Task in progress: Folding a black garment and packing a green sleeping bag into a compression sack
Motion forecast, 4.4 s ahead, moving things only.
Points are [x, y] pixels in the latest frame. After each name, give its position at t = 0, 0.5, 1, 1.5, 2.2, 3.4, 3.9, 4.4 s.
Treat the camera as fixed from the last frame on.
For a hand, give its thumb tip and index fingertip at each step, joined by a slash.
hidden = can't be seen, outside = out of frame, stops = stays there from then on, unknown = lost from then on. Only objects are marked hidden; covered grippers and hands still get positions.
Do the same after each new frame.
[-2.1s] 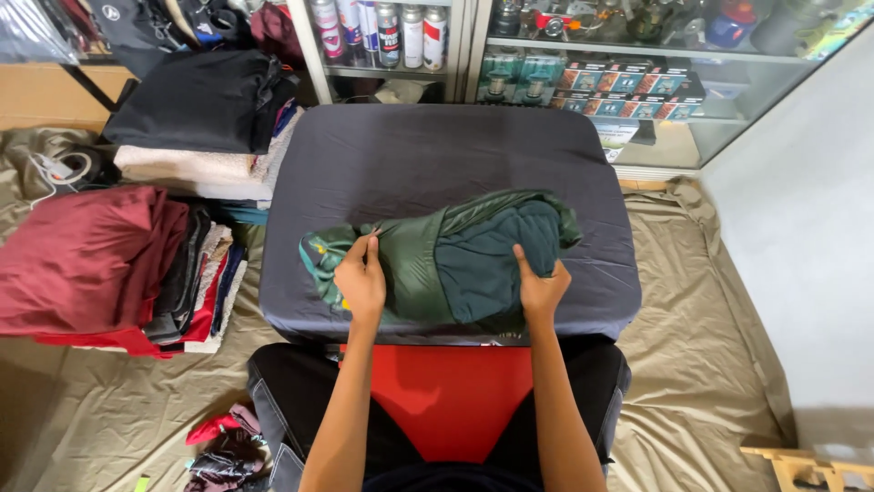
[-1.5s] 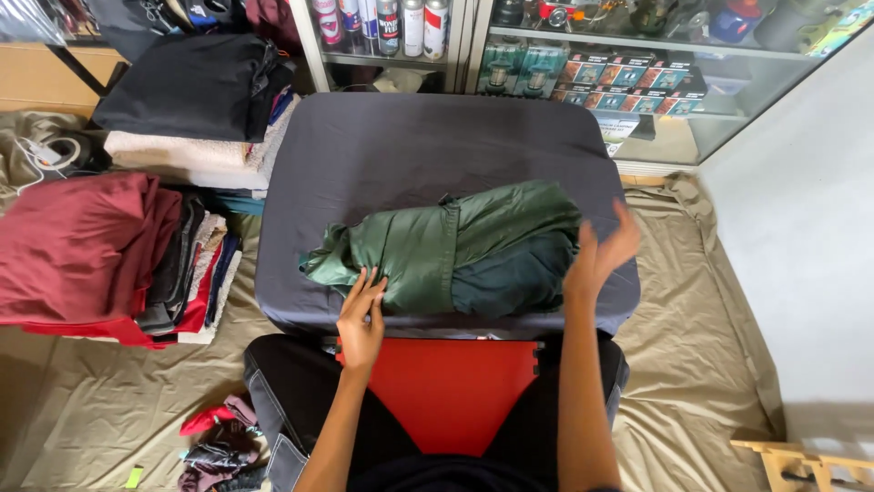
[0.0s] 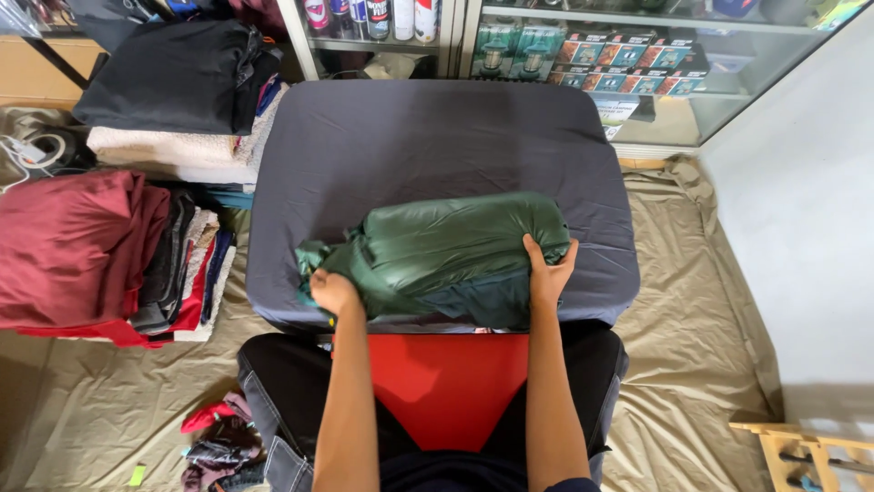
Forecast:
rolled green sleeping bag: [467, 253] [468, 249] [469, 255] [473, 256] [527, 224] [474, 196] [508, 154] [546, 95]
green compression sack with yellow logo: [348, 273] [306, 282] [292, 283] stops
left hand: [320, 272]/[323, 270] [267, 251]/[230, 254] [396, 273]/[372, 257] [399, 256]/[344, 232] [463, 296]/[454, 310] [401, 252]/[394, 213] [444, 230]/[463, 199] [497, 225]/[507, 221]
right hand: [524, 234]/[547, 240] [531, 231]/[553, 243] [535, 241]/[555, 253] [540, 254]/[560, 245] [552, 273]/[551, 267] [517, 250]/[500, 251] [523, 219]/[565, 191] [570, 144]/[579, 122]

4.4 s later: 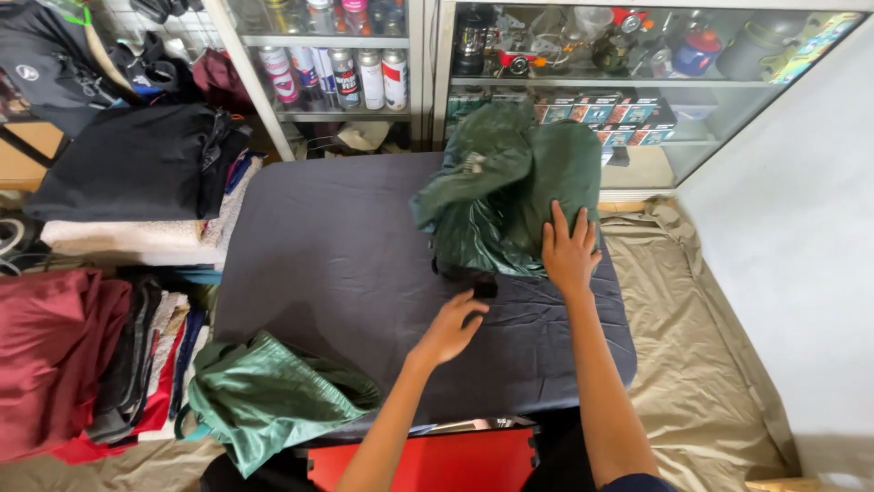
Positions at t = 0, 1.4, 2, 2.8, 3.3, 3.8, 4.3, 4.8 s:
rolled green sleeping bag: [516, 189] [482, 198] stops
green compression sack with yellow logo: [270, 398] [342, 422] [398, 352] [412, 299] [413, 354] [395, 191] [417, 381] [356, 238]
left hand: [478, 318]/[489, 312] [366, 452]/[371, 430] [316, 397]/[294, 388] [265, 267]/[272, 228] [296, 333]/[315, 325] [222, 260]/[251, 232] [366, 426]/[367, 426] [230, 307]/[241, 298]
right hand: [547, 227]/[554, 204] [414, 411]/[412, 369] [509, 335]/[514, 345] [568, 250]/[568, 248] [531, 294]/[520, 277] [616, 235]/[589, 219] [477, 383]/[482, 388] [501, 250]/[487, 242]

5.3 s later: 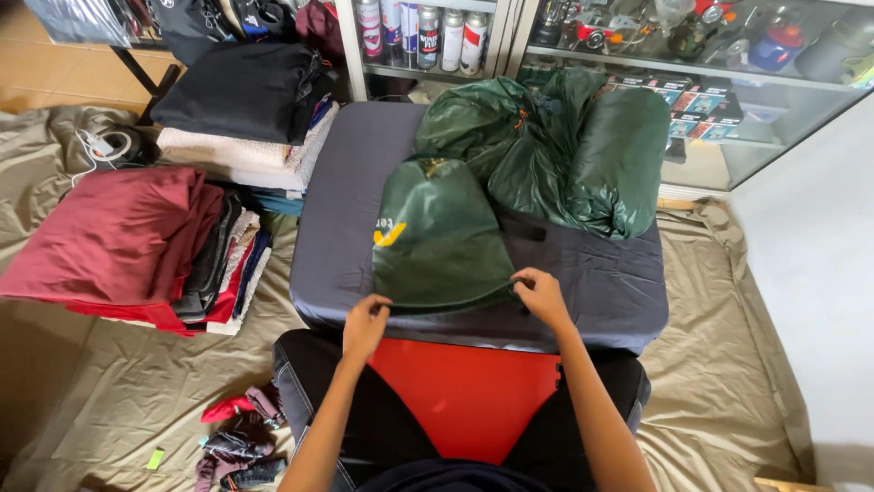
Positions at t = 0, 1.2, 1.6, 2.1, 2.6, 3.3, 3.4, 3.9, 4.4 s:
green compression sack with yellow logo: [440, 238] [440, 260] [440, 260] [440, 260] [440, 260] [440, 260] [440, 260] [442, 263] [461, 271]
left hand: [386, 310]/[391, 305] [420, 297]/[420, 278] [439, 259]/[445, 228] [426, 247]/[423, 228] [425, 246]/[423, 225] [421, 250]/[417, 223] [420, 252]/[415, 224] [408, 245]/[405, 225] [375, 299]/[385, 279]
right hand: [517, 286]/[509, 279] [449, 249]/[448, 223] [449, 256]/[447, 235] [449, 253]/[446, 231] [447, 222]/[446, 195] [448, 231]/[445, 207] [448, 231]/[444, 208] [486, 275]/[498, 252] [547, 243]/[545, 234]

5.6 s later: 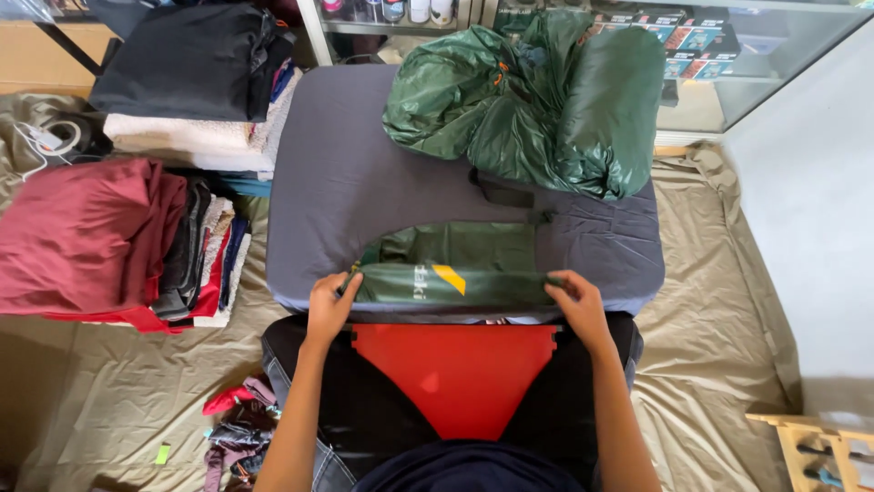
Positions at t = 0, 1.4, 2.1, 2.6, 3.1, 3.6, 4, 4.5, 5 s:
green compression sack with yellow logo: [451, 268] [444, 263] [441, 266] [446, 266] [437, 274] [394, 209] [409, 221] [408, 233] [406, 228]
left hand: [360, 280]/[357, 289] [354, 256]/[349, 262] [416, 271]/[413, 245] [382, 255]/[379, 247] [371, 267]/[363, 257] [375, 299]/[392, 280] [420, 321]/[427, 288] [394, 337]/[392, 284] [396, 328]/[395, 287]
right hand: [548, 289]/[546, 279] [528, 244]/[540, 253] [452, 262]/[457, 236] [516, 256]/[512, 232] [517, 255]/[516, 247] [469, 225]/[462, 209] [457, 281]/[432, 265] [442, 222]/[439, 215] [420, 168]/[428, 177]

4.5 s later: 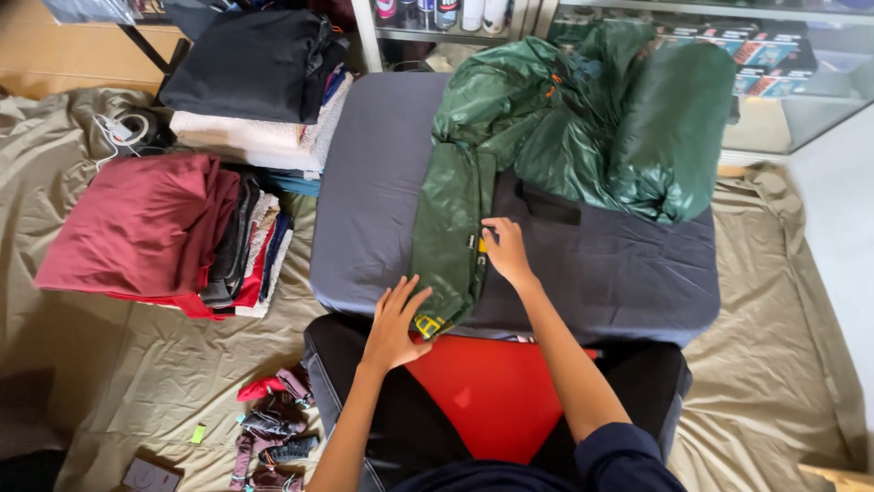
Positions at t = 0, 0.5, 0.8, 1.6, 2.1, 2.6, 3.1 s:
green compression sack with yellow logo: [452, 239] [449, 234] [456, 235] [462, 237] [483, 243] stops
left hand: [431, 343]/[432, 289] [433, 333]/[435, 293] [415, 328]/[435, 294] [426, 325]/[446, 304] [465, 320]/[473, 307] [461, 301]/[459, 286] [470, 311]/[484, 297]
right hand: [485, 230]/[483, 223] [467, 174]/[474, 183] [492, 190]/[497, 188] [500, 260]/[477, 247] [510, 326]/[505, 313] [506, 300]/[509, 296] [508, 303]/[512, 302]

